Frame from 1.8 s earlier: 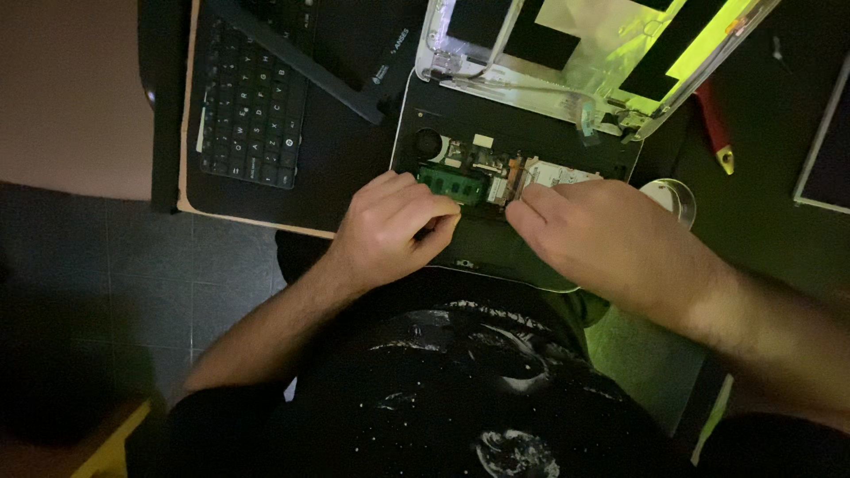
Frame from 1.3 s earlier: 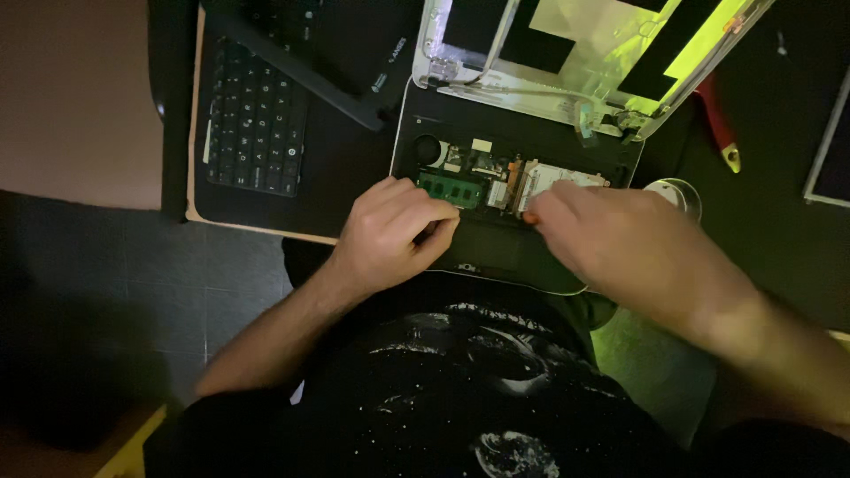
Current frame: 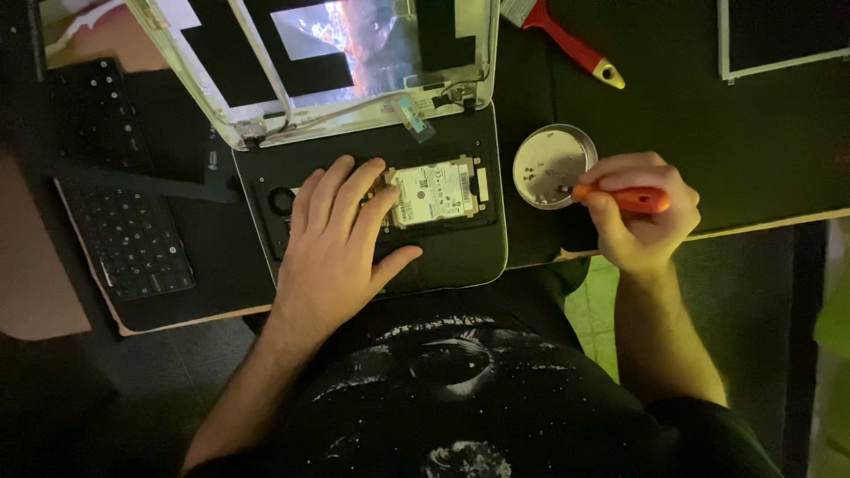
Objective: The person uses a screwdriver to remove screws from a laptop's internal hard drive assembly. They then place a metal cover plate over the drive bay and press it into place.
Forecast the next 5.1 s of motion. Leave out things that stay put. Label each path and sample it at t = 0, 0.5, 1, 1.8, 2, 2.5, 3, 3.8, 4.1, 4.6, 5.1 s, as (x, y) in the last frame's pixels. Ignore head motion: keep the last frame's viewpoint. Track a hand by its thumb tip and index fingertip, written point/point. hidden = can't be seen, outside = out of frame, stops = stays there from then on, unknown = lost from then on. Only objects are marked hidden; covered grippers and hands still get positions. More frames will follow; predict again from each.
orange-handled screwdriver: (618, 197) (634, 186) (648, 173) (628, 191) (626, 191) (624, 187) (605, 191) (456, 181) (451, 186) (447, 202) (445, 204)
left hand: (421, 249)/(391, 192) (419, 246)/(390, 188) (416, 247)/(390, 181) (417, 247)/(393, 182) (420, 249)/(395, 178) (423, 252)/(395, 181) (417, 251)/(385, 180) (382, 213)/(374, 199) (377, 211)/(373, 209) stops
right hand: (585, 184)/(606, 186) (606, 162)/(623, 171) (634, 155)/(642, 160) (601, 168)/(622, 178) (599, 167)/(616, 179) (597, 169)/(612, 176) (607, 187)/(615, 168) (432, 185)/(463, 157) (425, 191)/(457, 163) (411, 205)/(446, 181) (408, 207)/(440, 179)

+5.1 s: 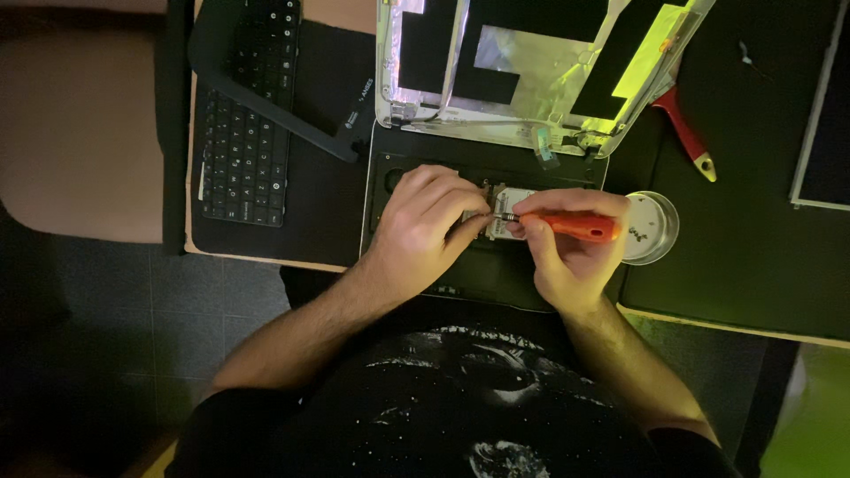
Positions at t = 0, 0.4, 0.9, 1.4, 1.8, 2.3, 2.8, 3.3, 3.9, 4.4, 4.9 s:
orange-handled screwdriver: (560, 224) (559, 226) (560, 224) (560, 224) (566, 215) (557, 178) (541, 181) (536, 179) (529, 180) (497, 182) (509, 182)
left hand: (489, 211)/(486, 208) (488, 212)/(484, 210) (488, 210)/(485, 205) (487, 211)/(483, 206) (483, 211)/(481, 197) (490, 243)/(482, 221) (492, 253)/(484, 217) (489, 254)/(484, 218) (498, 259)/(487, 211) stops
right hand: (526, 216)/(563, 202) (524, 219)/(561, 205) (530, 218)/(565, 204) (529, 215)/(560, 202) (529, 212)/(582, 192) (529, 172)/(559, 149) (512, 174)/(542, 151) (513, 171)/(538, 154) (500, 178)/(537, 154) (487, 179)/(552, 187) (507, 187)/(558, 182)

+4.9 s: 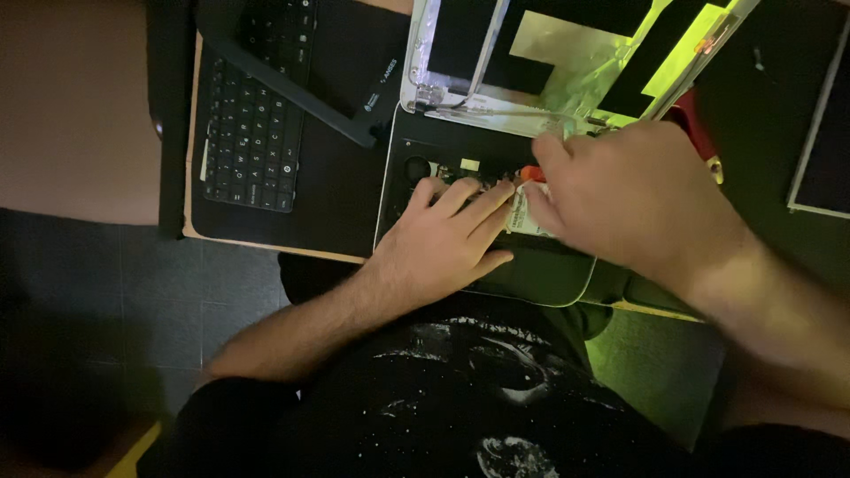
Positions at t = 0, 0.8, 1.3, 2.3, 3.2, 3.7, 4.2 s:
orange-handled screwdriver: (533, 174) (524, 171) hidden hidden hidden (564, 186) (745, 240)
left hand: (510, 253)/(507, 199) (509, 254)/(505, 201) (509, 254)/(506, 200) (506, 249)/(505, 204) (509, 243)/(500, 220) (500, 236)/(480, 251) (400, 208)/(385, 218)
right hand: (531, 179)/(583, 176) (588, 170)/(556, 178) (583, 172)/(556, 185) (574, 174)/(551, 187) (574, 175)/(543, 181) (560, 195)/(568, 193) (732, 235)/(745, 235)

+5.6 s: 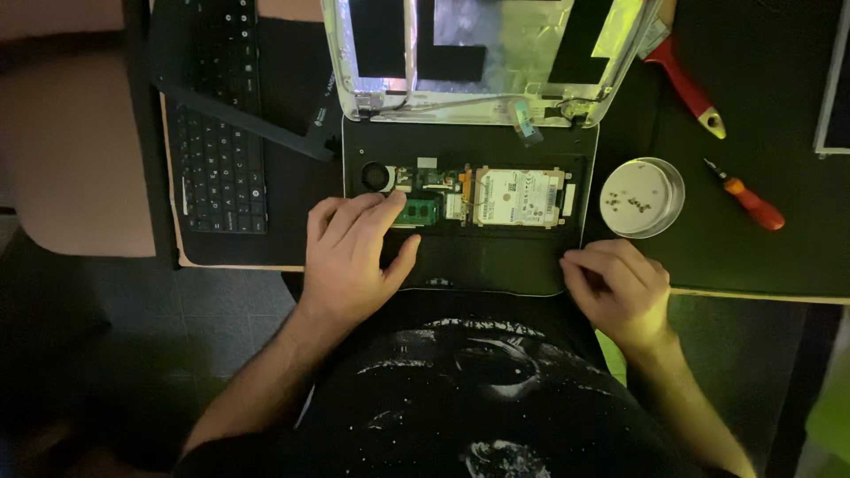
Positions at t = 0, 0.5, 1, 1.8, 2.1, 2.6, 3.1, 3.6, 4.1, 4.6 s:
black laptop keyboard: (218, 122) (218, 122) (218, 122) (218, 122) (218, 122) (217, 119) (204, 132) (186, 147) (131, 221) (361, 233)
silver metal cover plate: hidden hidden hidden hidden hidden hidden hidden (114, 98) (66, 171) (350, 152)
left hand: (415, 231)/(402, 194) (424, 228)/(404, 195) (421, 221)/(406, 192) (392, 226)/(390, 224) (370, 238)/(365, 246) (263, 190)/(174, 156) (271, 211)/(155, 159) (247, 228)/(115, 163) (198, 309)/(107, 284) (320, 354)/(294, 207)
right hand: (567, 257)/(567, 254) (561, 257)/(561, 255) (561, 258)/(559, 255) (575, 250)/(575, 257) (606, 248)/(591, 257) (592, 243)/(583, 251) (592, 241)/(579, 250) (592, 239)/(581, 245) (592, 241)/(590, 243) (538, 252)/(461, 233)

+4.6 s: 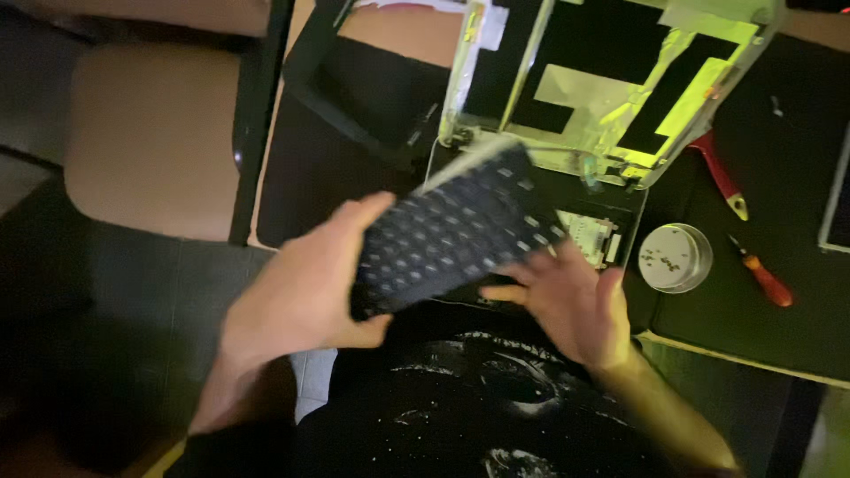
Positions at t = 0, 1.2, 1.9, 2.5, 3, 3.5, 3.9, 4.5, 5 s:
black laptop keyboard: (452, 232) (494, 224) (391, 192) (353, 103) (357, 119) stops
silver metal cover plate: (465, 162) (455, 185) (437, 229) (551, 247) (567, 246) (560, 244) (561, 243) (514, 278) (521, 261)
left hand: (387, 334)/(395, 200) (441, 312)/(439, 201) (389, 295)/(382, 192) (356, 188)/(299, 113) (397, 214)/(368, 182) (457, 246)/(457, 216) (434, 226)/(453, 207) (421, 277)/(428, 244) (430, 257)/(432, 220)
right hand: (617, 272)/(550, 245) (535, 271)/(543, 207) (464, 253)/(448, 234) (553, 277)/(654, 217) (562, 273)/(637, 231) (615, 269)/(696, 235) (617, 266)/(682, 230) (580, 315)/(618, 280) (583, 309)/(605, 271)

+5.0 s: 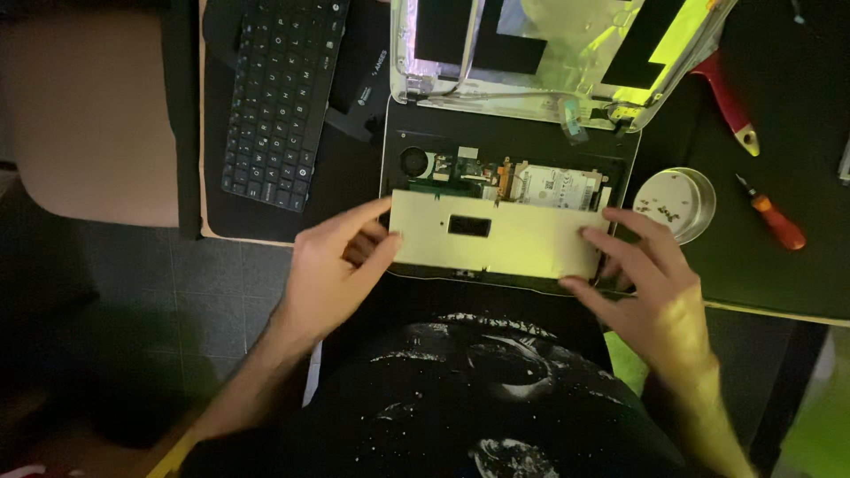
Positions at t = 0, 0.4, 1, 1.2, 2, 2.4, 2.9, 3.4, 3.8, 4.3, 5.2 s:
silver metal cover plate: (498, 236) (507, 196) (505, 193) stops
left hand: (397, 242)/(394, 202) (409, 196)/(397, 159) (438, 218)/(428, 185) (437, 213)/(429, 181) (458, 246)/(431, 172) (463, 237)/(433, 176) (457, 223)/(435, 173) (417, 199)/(433, 173) (417, 201)/(427, 177) (455, 233)/(430, 177) (438, 228)/(438, 176)
right hand: (569, 279)/(590, 236) (574, 241)/(589, 201) (558, 229)/(559, 202) (555, 222)/(549, 201) (518, 260)/(532, 201) (503, 266)/(520, 205) (481, 281)/(496, 201) (474, 294)/(470, 210) (463, 296)/(449, 206) (460, 295)/(447, 205) (461, 289)/(467, 207)

